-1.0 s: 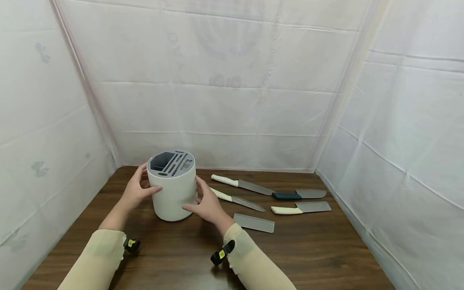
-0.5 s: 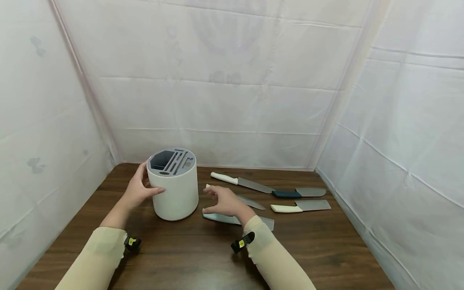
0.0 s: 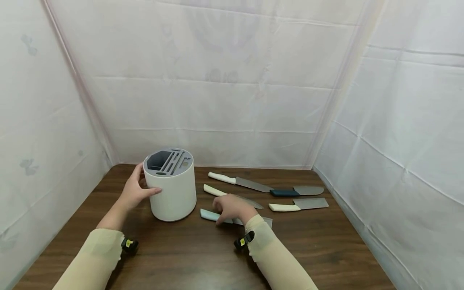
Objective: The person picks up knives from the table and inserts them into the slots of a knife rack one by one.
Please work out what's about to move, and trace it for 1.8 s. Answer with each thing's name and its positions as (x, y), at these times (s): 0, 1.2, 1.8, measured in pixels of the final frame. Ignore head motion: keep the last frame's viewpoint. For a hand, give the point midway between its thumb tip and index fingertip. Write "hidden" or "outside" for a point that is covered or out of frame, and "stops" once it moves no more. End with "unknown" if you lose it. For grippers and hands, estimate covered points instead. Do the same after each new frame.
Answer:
cleaver with light blue handle: (234, 220) (234, 218) (229, 206)
right hand: (209, 217) (212, 217) (212, 203)

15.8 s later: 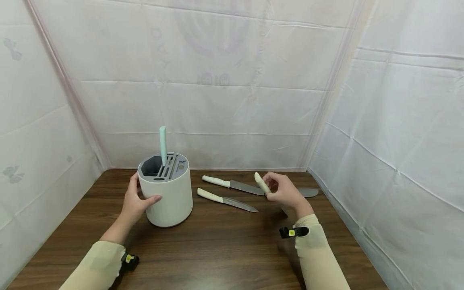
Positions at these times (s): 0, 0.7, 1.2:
cleaver with cream handle: (274, 199) (261, 193) (255, 193)
left hand: (144, 183) (145, 183) (135, 170)
right hand: (260, 191) (256, 180) (250, 180)

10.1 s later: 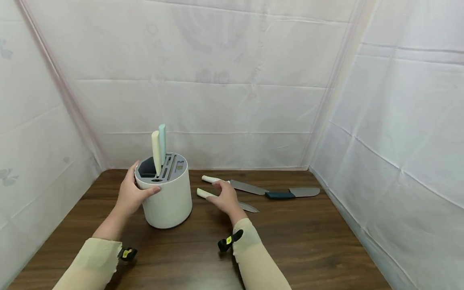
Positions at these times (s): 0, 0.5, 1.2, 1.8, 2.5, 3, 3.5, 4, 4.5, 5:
pointed knife with cream handle: (227, 201) (227, 202) (227, 201) (227, 201) (226, 203) (225, 194) (227, 184) (228, 179) (227, 179) (223, 181)
left hand: (144, 174) (143, 175) (143, 174) (143, 174) (143, 174) (143, 175) (142, 175) (142, 175) (128, 160) (137, 154)
right hand: (203, 192) (208, 198) (209, 199) (208, 199) (208, 199) (211, 189) (218, 176) (222, 171) (222, 171) (216, 173)

